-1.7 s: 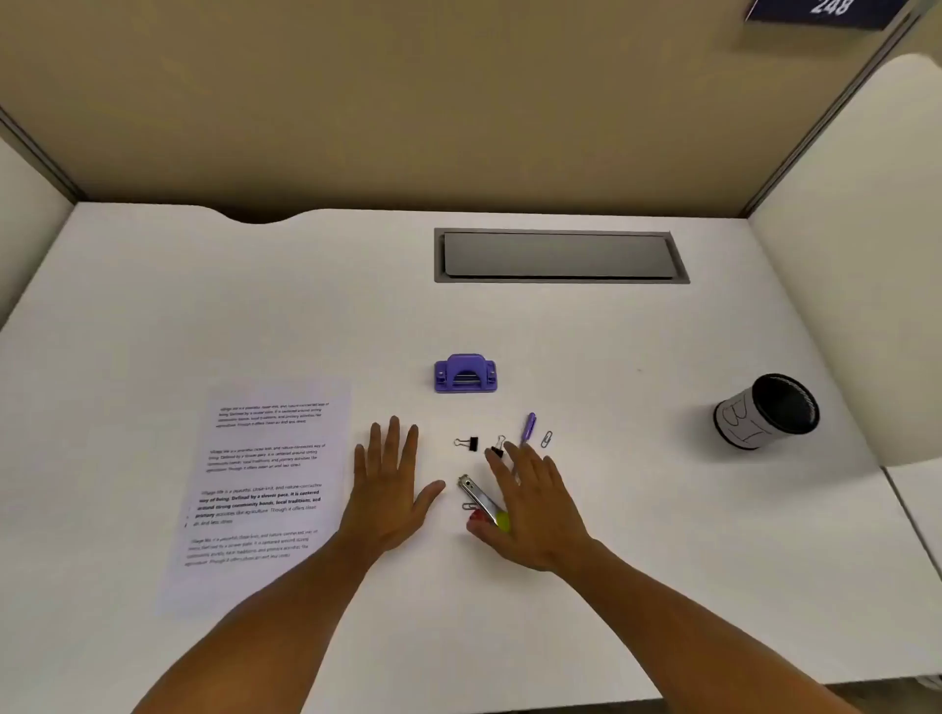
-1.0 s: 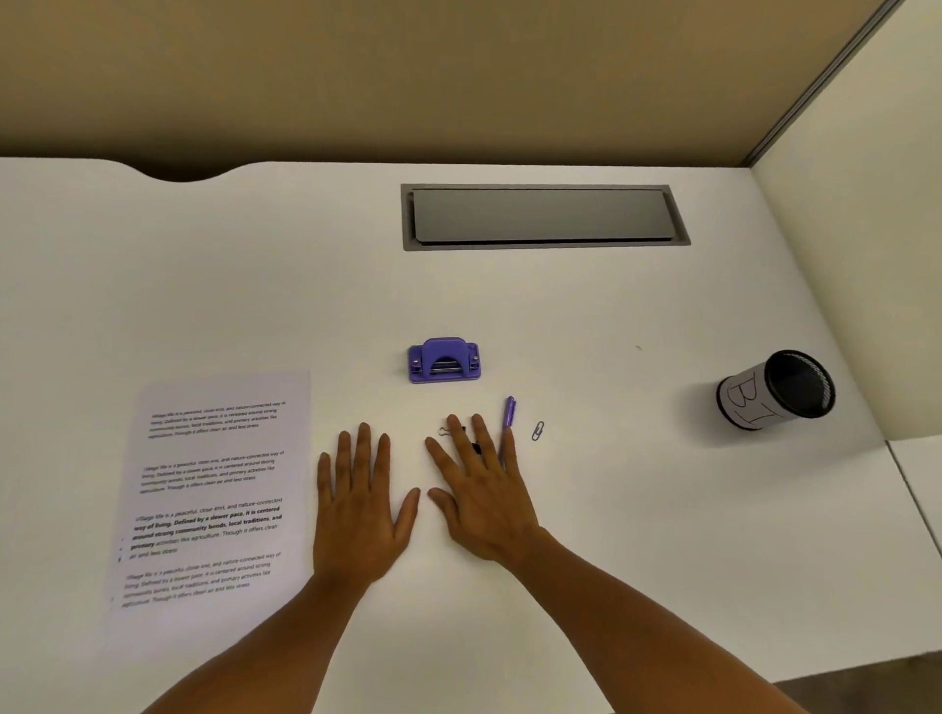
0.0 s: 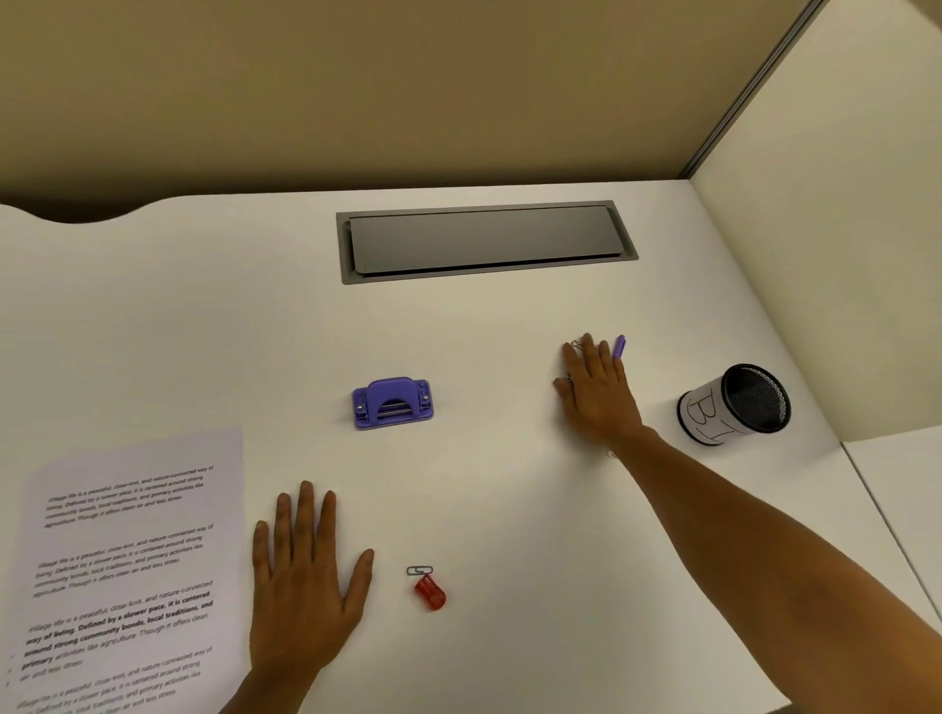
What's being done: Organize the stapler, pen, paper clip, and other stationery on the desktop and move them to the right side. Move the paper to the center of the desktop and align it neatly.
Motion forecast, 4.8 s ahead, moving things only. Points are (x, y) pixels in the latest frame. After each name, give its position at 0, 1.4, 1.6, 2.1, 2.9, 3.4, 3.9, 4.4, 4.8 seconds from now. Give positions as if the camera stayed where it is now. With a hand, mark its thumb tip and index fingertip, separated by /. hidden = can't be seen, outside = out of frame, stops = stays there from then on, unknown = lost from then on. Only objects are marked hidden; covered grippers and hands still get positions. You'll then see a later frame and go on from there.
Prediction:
printed paper sheets: (121, 601) (121, 601) (121, 601) (121, 601) (121, 601) (121, 601) (145, 590) (153, 585) (166, 575)
silver and green stapler: (430, 576) (430, 576) (606, 390) (595, 377) stops
blue paper clip: (498, 471) (498, 471) (498, 471) (498, 471) (602, 415) stops
silver paper clip: (444, 492) (444, 492) (467, 481) (520, 455) (589, 421) stops
left hand: (362, 555)/(321, 497) (364, 554)/(324, 499) (365, 550)/(326, 502) (366, 547)/(326, 505) (365, 555)/(327, 498) (305, 560)/(262, 505) (125, 680)/(3, 707) (134, 678)/outside (71, 688)/(17, 702)
right hand: (563, 381)/(574, 350) (502, 442)/(515, 390) (520, 413)/(543, 368) (597, 426)/(661, 436) (541, 423)/(604, 403) outside/(470, 606) (453, 677)/(477, 574) (399, 686)/(433, 580) (270, 677)/(309, 611)

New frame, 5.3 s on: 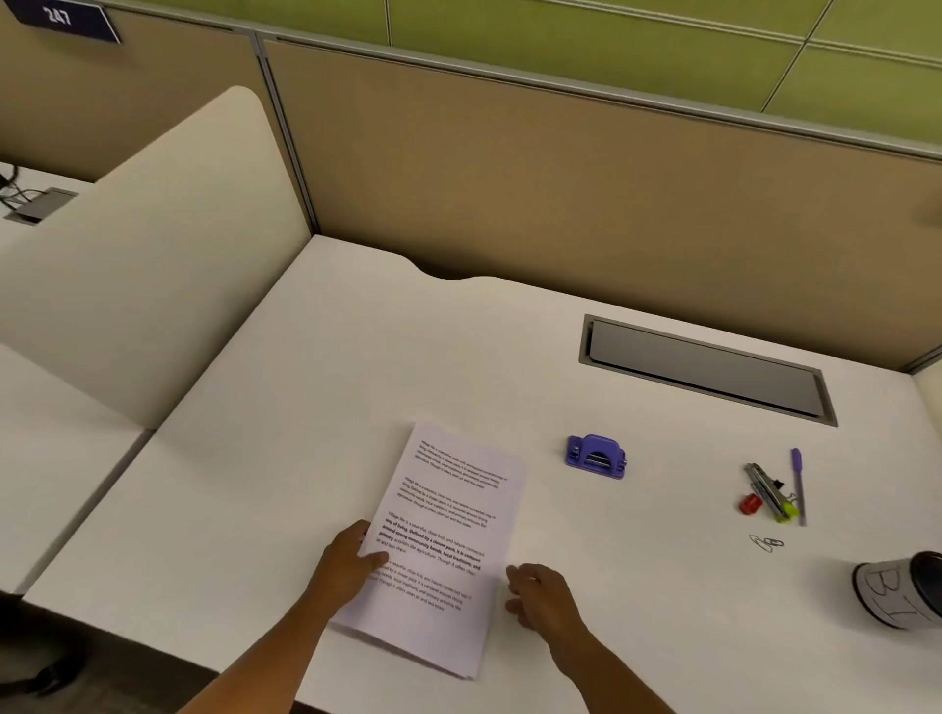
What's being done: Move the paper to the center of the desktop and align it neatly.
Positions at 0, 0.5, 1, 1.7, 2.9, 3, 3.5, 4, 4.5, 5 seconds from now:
printed paper sheets: (436, 540) (497, 584) (546, 608) (525, 632) (544, 642) (547, 642) (544, 642) (548, 630) (543, 626) (558, 633)
left hand: (384, 555)/(379, 533) (439, 582)/(442, 568) (481, 655)/(478, 634) (450, 621)/(453, 619) (465, 580)/(464, 564) (464, 577)/(456, 541) (458, 573)/(464, 552) (463, 614)/(464, 603) (463, 617)/(465, 601) (477, 636)/(479, 606)
right hand: (509, 572)/(513, 579) (550, 636)/(542, 625) (572, 679)/(573, 668) (631, 647)/(633, 634) (658, 691)/(643, 667) (663, 692)/(647, 666) (666, 687)/(649, 664) (666, 676)/(662, 670) (619, 698)/(615, 692) (605, 694)/(606, 682)

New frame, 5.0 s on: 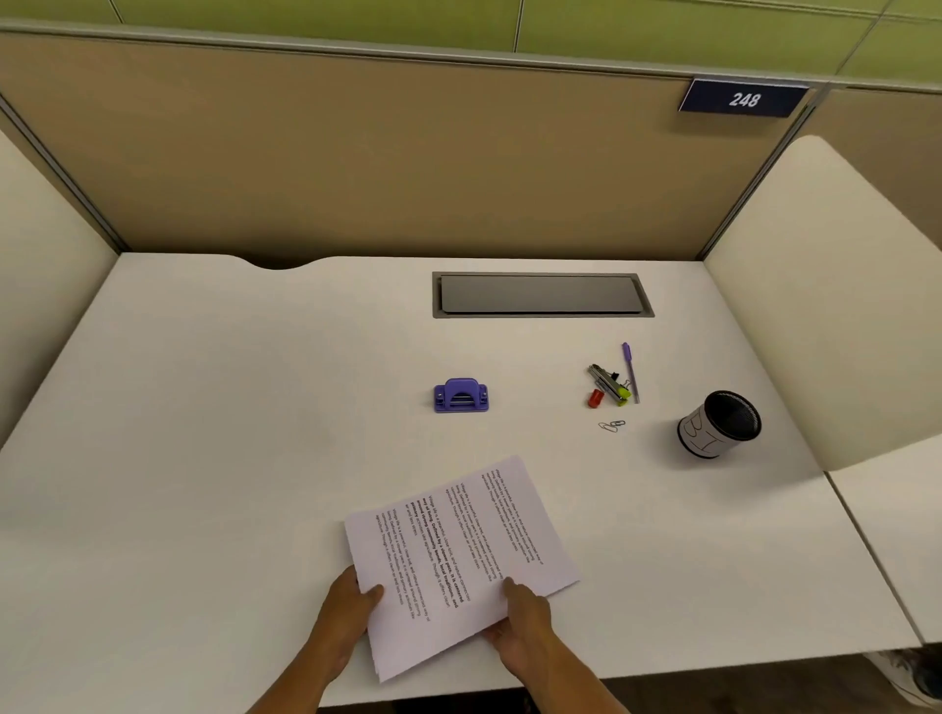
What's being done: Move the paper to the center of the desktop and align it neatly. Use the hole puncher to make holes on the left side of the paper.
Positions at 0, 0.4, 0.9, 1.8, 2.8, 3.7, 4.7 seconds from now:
printed paper sheets: (458, 559) (461, 558) (454, 576) (463, 569) (486, 554) (491, 511) (458, 456)
left hand: (377, 589)/(378, 563) (352, 571)/(372, 580) (413, 569)/(410, 551) (405, 570)/(414, 572) (383, 591)/(387, 586) (402, 436)/(398, 430) (460, 377)/(455, 382)
right hand: (498, 592)/(502, 583) (508, 592)/(499, 570) (494, 583)/(493, 572) (530, 593)/(519, 573) (528, 585)/(518, 587) (506, 566)/(496, 562) (452, 501)/(450, 492)

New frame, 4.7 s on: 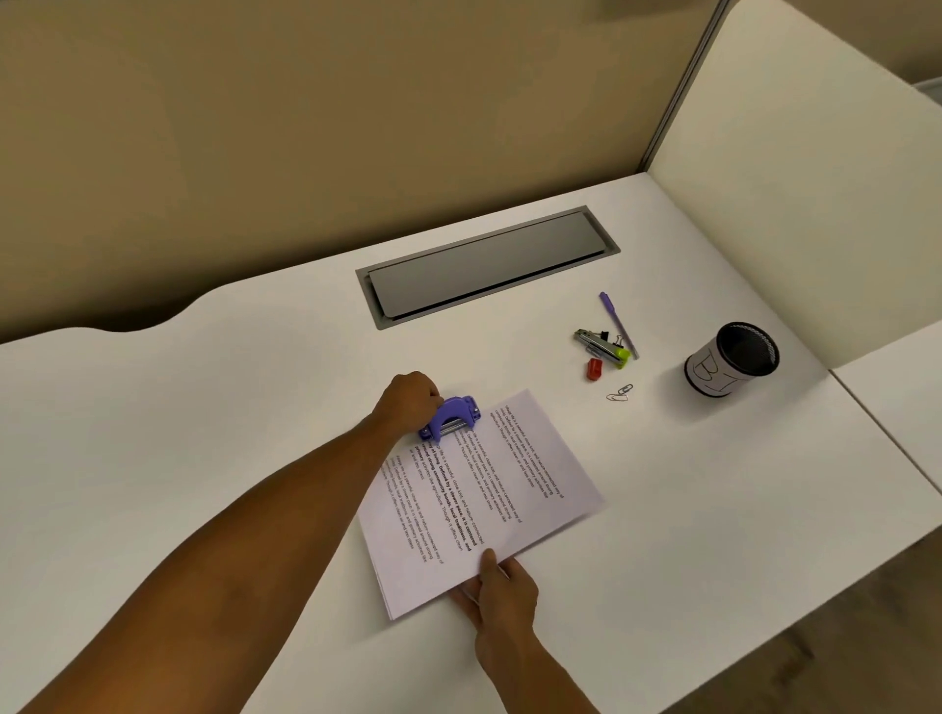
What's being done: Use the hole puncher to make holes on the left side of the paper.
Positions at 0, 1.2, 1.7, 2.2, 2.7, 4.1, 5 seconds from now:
printed paper sheets: (471, 498) (470, 492) (474, 491) (468, 492) (469, 494) (476, 501) (496, 559)
left hand: (439, 399)/(433, 404) (444, 412)/(432, 397) (439, 409)/(437, 390) (442, 410)/(436, 380) (445, 412)/(433, 359) (457, 412)/(465, 393) (443, 528)/(420, 502)
right hand: (485, 556)/(478, 545) (485, 549)/(479, 542) (485, 548)/(478, 543) (485, 548)/(476, 543) (486, 548)/(478, 543) (488, 555)/(478, 553) (529, 612)/(518, 622)

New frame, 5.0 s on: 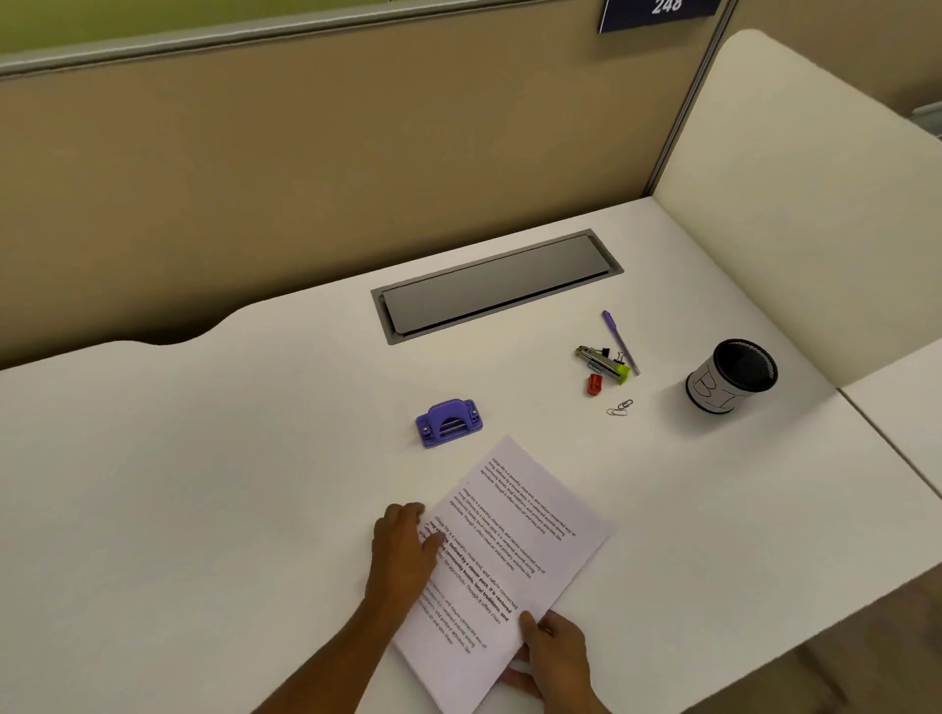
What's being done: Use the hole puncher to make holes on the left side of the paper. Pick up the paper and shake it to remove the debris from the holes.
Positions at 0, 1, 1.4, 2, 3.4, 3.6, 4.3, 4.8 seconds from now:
printed paper sheets: (492, 565) (484, 536) (495, 522) (499, 531) (505, 555) (504, 554) (503, 552) (503, 563)
left hand: (441, 533)/(422, 508) (443, 570)/(424, 536) (455, 561)/(444, 541) (433, 536)/(433, 521) (436, 586)/(433, 568) (436, 593)/(431, 572) (433, 580)/(430, 571) (440, 595)/(428, 578)
right hand: (523, 619)/(512, 629) (563, 543)/(547, 524) (564, 529)/(543, 511) (572, 507)/(551, 490) (585, 548)/(568, 553) (586, 554)/(568, 558) (592, 534)/(578, 537) (580, 552)/(578, 549)

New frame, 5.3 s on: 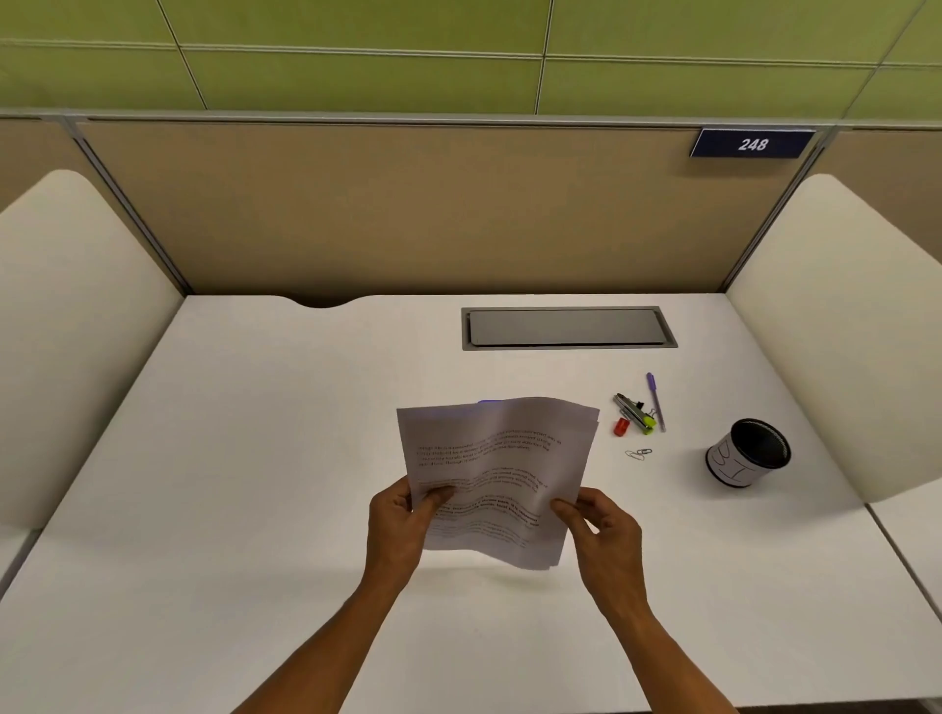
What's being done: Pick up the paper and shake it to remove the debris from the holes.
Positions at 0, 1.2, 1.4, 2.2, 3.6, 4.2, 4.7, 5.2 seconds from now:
printed paper sheets: (496, 480) (583, 511) (583, 489) (583, 486) (332, 523) (323, 504) stops
left hand: (448, 487)/(446, 475) (538, 508)/(530, 481) (532, 496)/(535, 479) (535, 505)/(536, 485) (285, 522)/(285, 522) (262, 518)/(266, 508) (255, 558)/(246, 544) (256, 595)/(242, 591)
right hand: (556, 500)/(557, 489) (623, 529)/(619, 504) (639, 514)/(623, 493) (632, 519)/(616, 500) (392, 535)/(384, 515) (373, 514)/(372, 504) (384, 515)/(377, 513) (374, 565)/(366, 527)

